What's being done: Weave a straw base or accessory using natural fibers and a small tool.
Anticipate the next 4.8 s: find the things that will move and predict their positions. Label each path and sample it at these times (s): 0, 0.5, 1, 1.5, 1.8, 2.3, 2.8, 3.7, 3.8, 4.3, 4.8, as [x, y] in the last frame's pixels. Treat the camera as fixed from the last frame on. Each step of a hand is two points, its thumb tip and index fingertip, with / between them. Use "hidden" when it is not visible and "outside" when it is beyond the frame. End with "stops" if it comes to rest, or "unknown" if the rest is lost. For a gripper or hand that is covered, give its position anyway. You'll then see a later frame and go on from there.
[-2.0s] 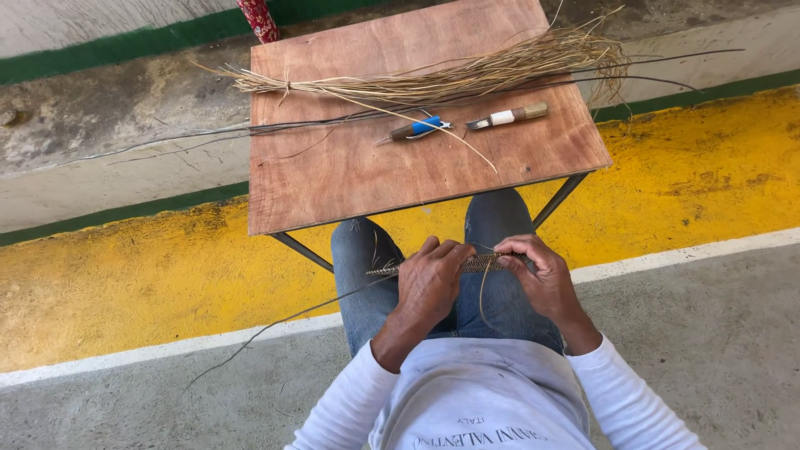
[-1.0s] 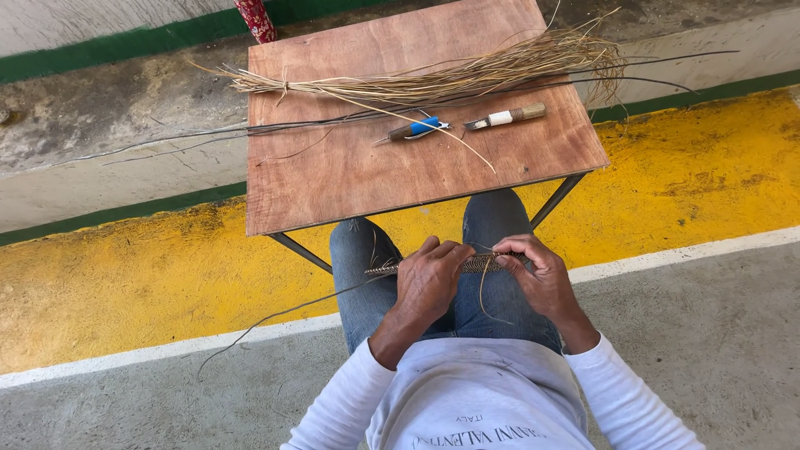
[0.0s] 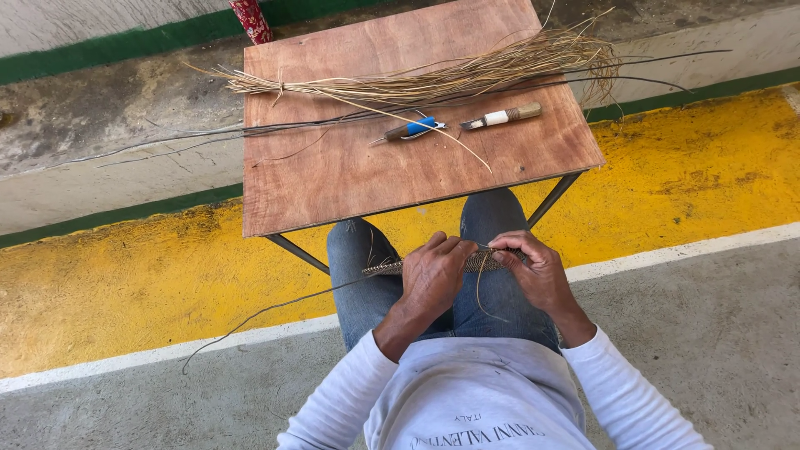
woven straw base: [448, 262] [442, 264] [438, 267] [438, 269] [438, 268] [435, 261] [431, 266] stops
left hand: [469, 257]/[473, 247] [468, 259]/[473, 249] [471, 268]/[466, 263] [471, 265]/[467, 260] [474, 263]/[472, 253] [475, 258]/[470, 253] [474, 247]/[468, 246] stops
right hand: [495, 257]/[491, 247] [494, 256]/[490, 248] [484, 265]/[484, 257] [486, 264]/[484, 254] [486, 265]/[482, 253] [487, 244]/[489, 239] [511, 208]/[513, 192] [491, 220]/[490, 209] [487, 224]/[486, 214] [491, 229]/[488, 228] [488, 234]/[482, 240]

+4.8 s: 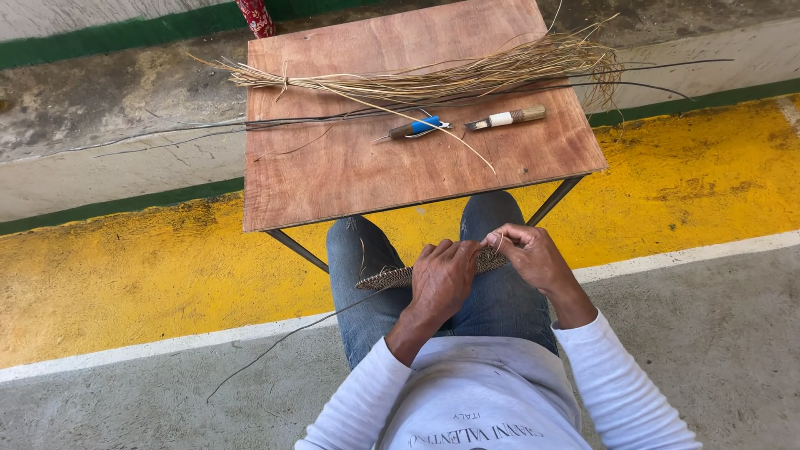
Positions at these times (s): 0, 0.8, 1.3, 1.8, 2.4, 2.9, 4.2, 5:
right hand: [491, 236]/[485, 242] [489, 250]/[488, 242] [503, 243]/[503, 240] [512, 216]/[514, 206] [491, 234]/[489, 231] [491, 238]/[485, 240] [488, 242]/[483, 244] [493, 266]/[491, 263]

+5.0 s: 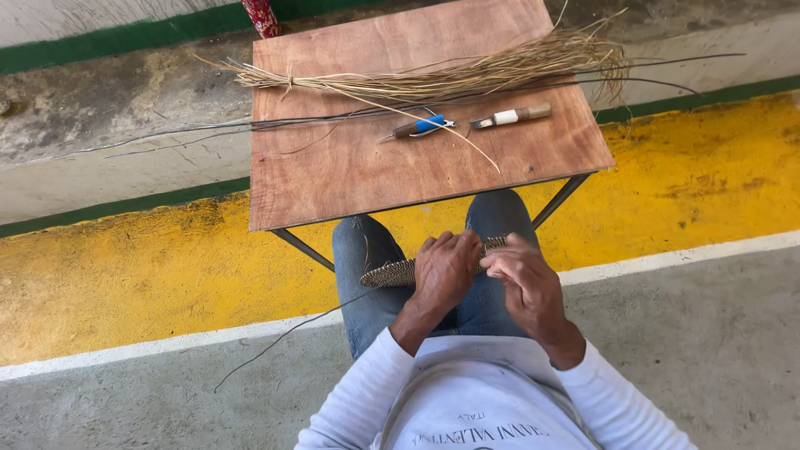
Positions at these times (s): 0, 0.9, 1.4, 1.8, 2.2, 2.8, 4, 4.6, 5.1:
left hand: [480, 251]/[474, 249] [475, 258]/[477, 245] [475, 257]/[477, 242] [475, 257]/[479, 235] [480, 260]/[476, 253] [476, 249]/[472, 246] [436, 285]/[440, 270] [447, 261]/[449, 251] [472, 271]/[466, 262]
right hand: [496, 264]/[494, 261] [493, 231]/[491, 225] [490, 240]/[486, 237] [489, 238]/[482, 243] [484, 244]/[482, 247] [491, 256]/[486, 249] [490, 267]/[483, 257] [492, 256]/[480, 246] [496, 267]/[492, 255]

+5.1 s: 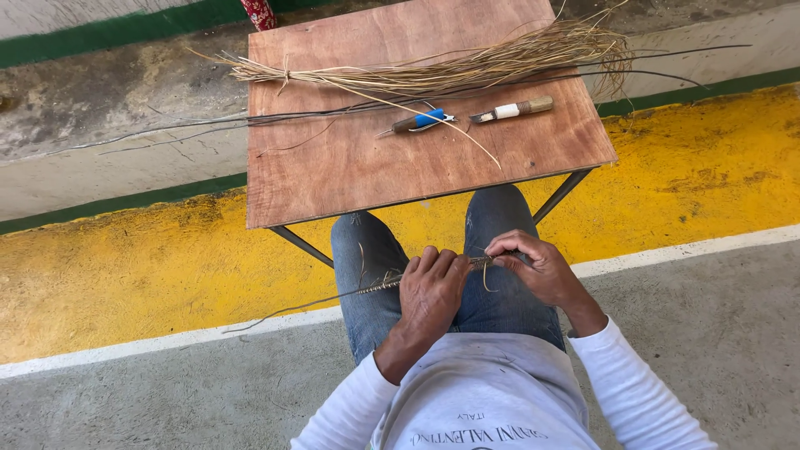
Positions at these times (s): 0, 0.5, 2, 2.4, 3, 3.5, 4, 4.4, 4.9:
left hand: [471, 269]/[465, 260] [467, 256]/[463, 253] [467, 257]/[471, 234] [466, 251]/[477, 226] [464, 247]/[460, 240] [465, 253]/[461, 249] [466, 250]/[462, 244] [464, 254]/[466, 240] [461, 257]/[465, 236]
right hand: [495, 264]/[491, 253] [479, 256]/[482, 243] [481, 242]/[474, 241] [482, 250]/[479, 229] [489, 245]/[495, 232] [477, 228]/[481, 222] [475, 226]/[472, 213] [477, 234]/[470, 225] [478, 238]/[471, 231]

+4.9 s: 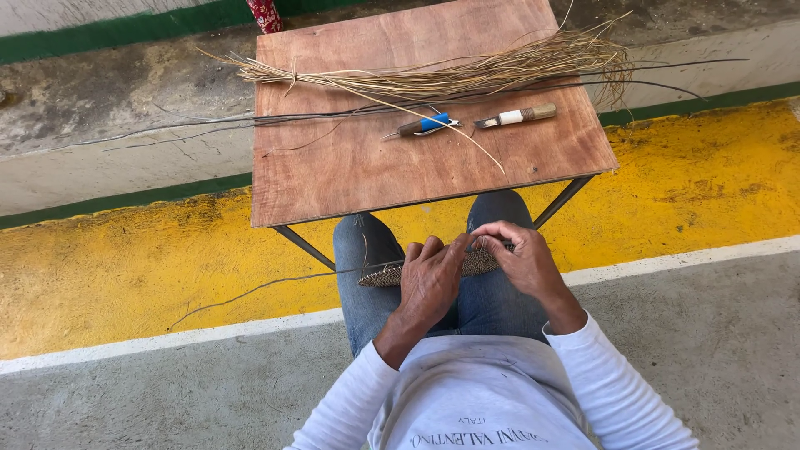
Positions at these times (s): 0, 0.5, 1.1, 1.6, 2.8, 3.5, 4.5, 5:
left hand: [465, 258]/[469, 239] [464, 256]/[477, 230] [466, 249]/[465, 240] [471, 251]/[465, 249] [463, 255]/[463, 243] [465, 256]/[468, 235] [464, 245]/[472, 223] [461, 242]/[462, 215]
right hand: [482, 240]/[474, 234] [488, 246]/[483, 229] [481, 260]/[488, 246] [481, 237]/[485, 233] [475, 245]/[470, 235] [477, 243]/[472, 239] [472, 255]/[475, 245] [468, 246]/[472, 237]

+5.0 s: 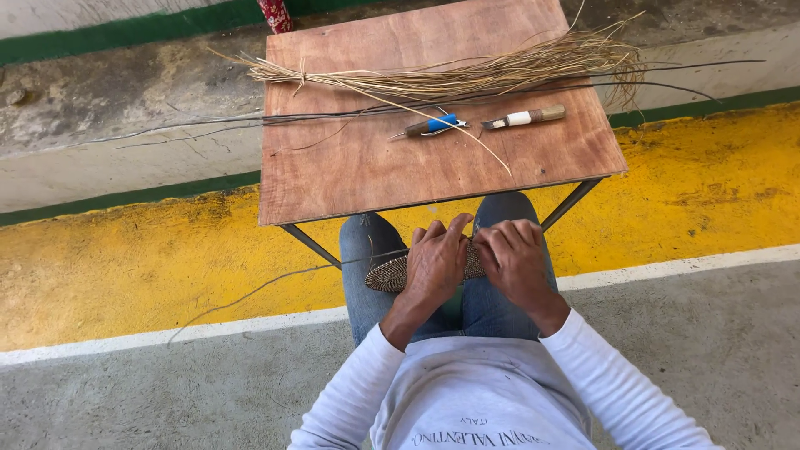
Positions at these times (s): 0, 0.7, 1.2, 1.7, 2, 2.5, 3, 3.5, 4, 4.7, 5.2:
woven straw base: [444, 264] [445, 264] [443, 253] [443, 263] [444, 264] [443, 264] [442, 263] [445, 273] [448, 284] [440, 271] [441, 268]
left hand: [466, 243]/[467, 216] [470, 246]/[468, 239] [463, 249]/[464, 239] [477, 249]/[468, 243] [467, 243]/[464, 242] [460, 255]/[461, 232] [465, 259]/[459, 251] [474, 271]/[466, 266] [457, 280]/[468, 271] [461, 263]/[460, 254] [460, 255]/[458, 250]
right hand: [474, 247]/[477, 238] [480, 252]/[481, 242] [490, 214]/[494, 206] [478, 253]/[480, 237] [475, 253]/[479, 243] [476, 254]/[479, 244] [472, 247]/[474, 244] [489, 264]/[487, 250] [493, 281]/[490, 271] [472, 250]/[473, 246] [416, 146]/[416, 139]

